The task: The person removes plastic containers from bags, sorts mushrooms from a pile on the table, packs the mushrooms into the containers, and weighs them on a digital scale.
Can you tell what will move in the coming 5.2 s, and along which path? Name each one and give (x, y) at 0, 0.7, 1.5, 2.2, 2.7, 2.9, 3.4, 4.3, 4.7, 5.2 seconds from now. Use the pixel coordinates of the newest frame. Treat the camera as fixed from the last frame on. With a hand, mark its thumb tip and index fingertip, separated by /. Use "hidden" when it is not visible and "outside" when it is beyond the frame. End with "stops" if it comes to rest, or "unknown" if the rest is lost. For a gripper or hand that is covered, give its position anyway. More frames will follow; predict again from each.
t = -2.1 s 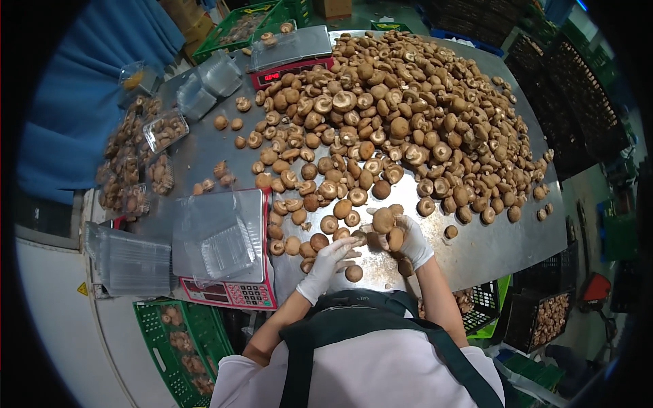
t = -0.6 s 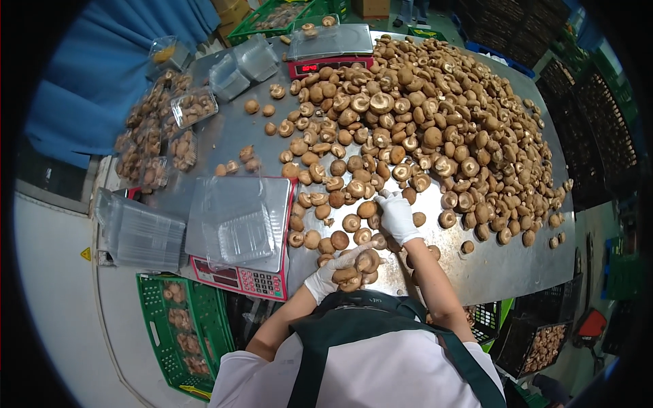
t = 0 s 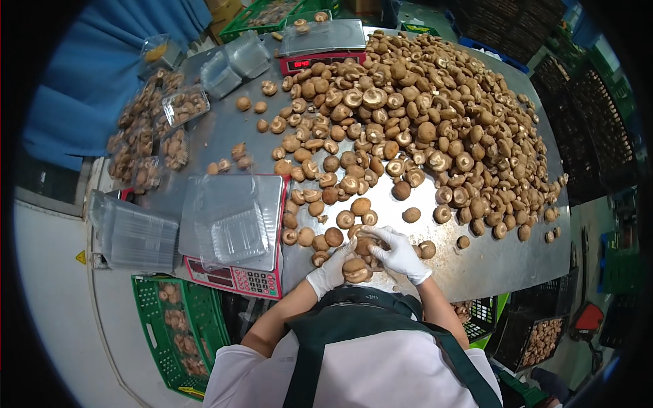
handful of brown mushrooms: (360, 261) (365, 270) (373, 259) (381, 265) (386, 269) (377, 273) (360, 258) (222, 232) stops
left hand: (350, 238)/(374, 246) (376, 265)/(381, 256) (383, 245)/(390, 250) (406, 239)/(411, 252) (390, 237)/(403, 254) (380, 243)/(395, 258) (350, 235)/(366, 240) (317, 234)/(313, 218) (357, 197)/(353, 175) (337, 246)/(347, 241)
right hand: (374, 249)/(367, 229) (387, 231)/(381, 220) (404, 238)/(397, 231) (410, 249)/(404, 241) (462, 245)/(445, 236) (454, 239)/(429, 234) (401, 249)/(398, 233) (368, 224)/(371, 209) (415, 207)/(399, 211) (357, 175)/(358, 167)

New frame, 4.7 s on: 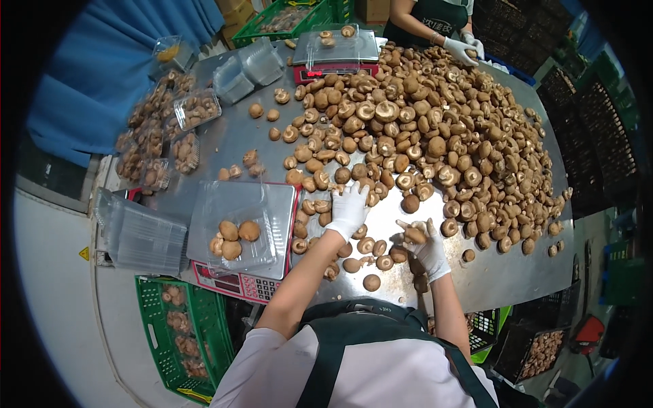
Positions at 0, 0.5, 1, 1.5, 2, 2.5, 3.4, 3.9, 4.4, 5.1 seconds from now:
handful of brown mushrooms: hidden (349, 259) (367, 275) (369, 270) (371, 275) (364, 271) (378, 263) (259, 228) (245, 233) (243, 230)
left hand: (368, 209)/(365, 187) (347, 256)/(357, 251) (370, 263)/(378, 254) (365, 253)/(378, 258) (367, 252)/(382, 258) (367, 264)/(381, 250) (382, 250)/(383, 242) (279, 243)/(262, 220) (253, 240)/(242, 219) (386, 269)/(389, 255)
right hand: (425, 221)/(409, 224) (369, 188)/(370, 180) (395, 233)/(398, 220) (402, 216)/(407, 201) (402, 236)/(399, 224) (437, 190)/(445, 176) (394, 253)/(390, 239) (398, 245)/(395, 229) (407, 246)/(405, 236) (438, 220)/(444, 214)

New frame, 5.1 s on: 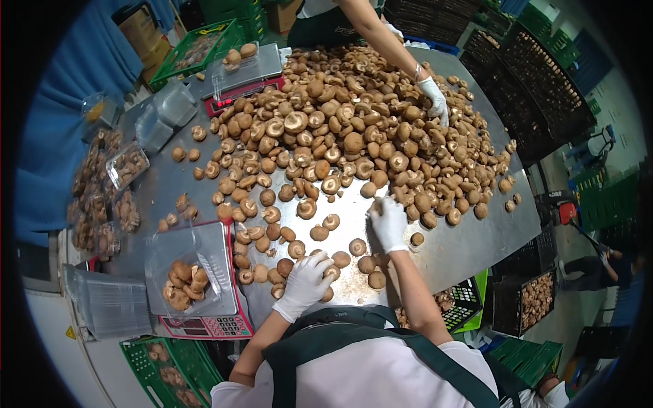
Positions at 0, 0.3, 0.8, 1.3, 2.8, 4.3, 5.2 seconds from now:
handful of brown mushrooms: hidden hidden hidden (330, 248) (327, 267) (319, 274) (317, 279)
left hand: (333, 277)/(332, 263) (327, 280)/(326, 266) (329, 276)/(327, 263) (314, 249)/(326, 244) (326, 257)/(334, 249) (299, 251)/(321, 254) (301, 260)/(320, 261)
right hand: (375, 213)/(380, 205) (333, 254)/(335, 238) (399, 190)/(400, 180) (339, 245)/(340, 224) (339, 262)/(332, 239) (345, 196)/(353, 184) (373, 176)/(375, 162)

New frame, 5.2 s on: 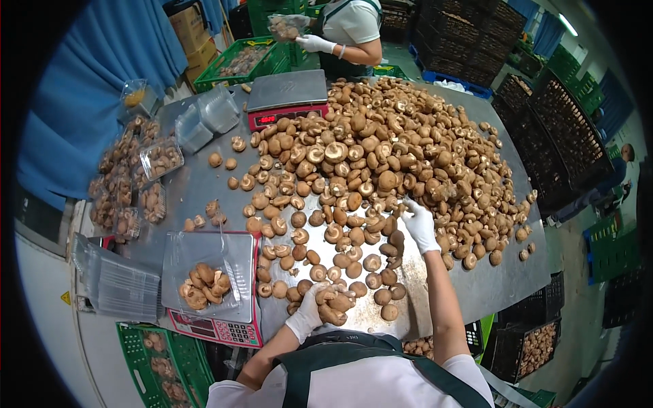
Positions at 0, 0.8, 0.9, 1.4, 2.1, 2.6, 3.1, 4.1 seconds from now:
handful of brown mushrooms: (334, 304) (339, 295) (339, 294) (331, 295) (244, 311) (163, 315) (164, 320) (150, 307)
large brown mushroom: hidden hidden hidden (358, 267) (308, 301) (229, 294) (182, 287) (172, 285)
left hand: (321, 284)/(339, 287) (320, 283)/(345, 268) (321, 283)/(346, 268) (308, 278)/(336, 269) (230, 307)/(247, 286) (145, 311)/(150, 294) (146, 318)/(153, 299) (136, 306)/(140, 284)
right hand: (401, 214)/(404, 201) (378, 237)/(378, 221) (382, 230)/(382, 216) (373, 257)/(356, 253) (324, 282)/(311, 279) (247, 292)/(240, 269) (197, 280)/(190, 253) (267, 262)/(260, 249)

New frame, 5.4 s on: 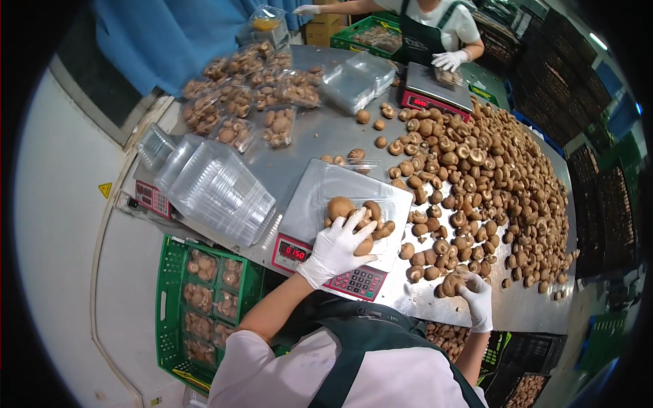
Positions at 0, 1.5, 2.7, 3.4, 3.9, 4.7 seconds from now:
clear plastic clamshell container: (358, 210) (358, 210) (358, 210) (358, 210) (358, 210) (364, 228)
handful of brown mushrooms: (355, 224) (355, 224) (355, 224) (355, 224) (355, 224) (364, 236)
handful of brown mushrooms: (368, 217) (368, 217) (368, 217) (368, 217) (368, 217) (377, 229)
handful of brown mushrooms: (455, 283) (426, 280) (428, 231) hidden hidden hidden
large brown mushroom: (341, 209) (341, 209) (334, 208) (348, 216) (364, 224) (365, 222)
left hand: (370, 259)/(375, 223) (361, 259)/(354, 239) (340, 223)/(325, 195) (346, 229)/(340, 209) (347, 225)/(343, 204) (336, 223)/(331, 204)
right hand: (457, 287)/(459, 276) (439, 272)/(420, 270) (434, 228)/(440, 214) (381, 219)/(379, 195) (398, 209)/(395, 187) (430, 209)/(426, 195)

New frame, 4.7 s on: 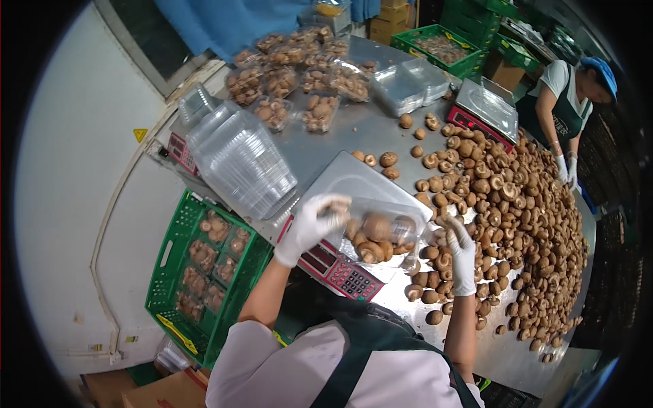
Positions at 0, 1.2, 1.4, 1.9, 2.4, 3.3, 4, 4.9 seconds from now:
clear plastic clamshell container: (375, 233) (381, 263) (382, 259) (360, 142) (318, 70) stops
clear plastic clamshell container: hidden hidden hidden hidden (233, 146) (200, 75) (376, 213) (377, 214)
handful of brown mushrooms: (372, 241) (379, 264) (379, 260) (358, 143) (317, 75) (317, 75) hidden hidden
handful of brown mushrooms: (388, 237) (392, 263) (393, 259) (367, 140) (322, 74) (322, 74) hidden hidden
large brown mushroom: (377, 226) (376, 252) (372, 264) (352, 145) hidden hidden hidden hidden
left hand: (347, 220)/(347, 199) (351, 243)/(354, 223) (360, 249)/(360, 217) (319, 136)/(333, 133) (249, 142)/(238, 124) (178, 123)/(175, 114) (358, 224)/(363, 213) (457, 276)/(461, 282)
right hand: (446, 231)/(447, 217) (431, 264)/(433, 262) (426, 268)/(428, 266) (432, 276)/(431, 278) (421, 281)/(419, 281) (431, 296)/(428, 296) (489, 275)/(500, 256) (470, 285)/(480, 265)

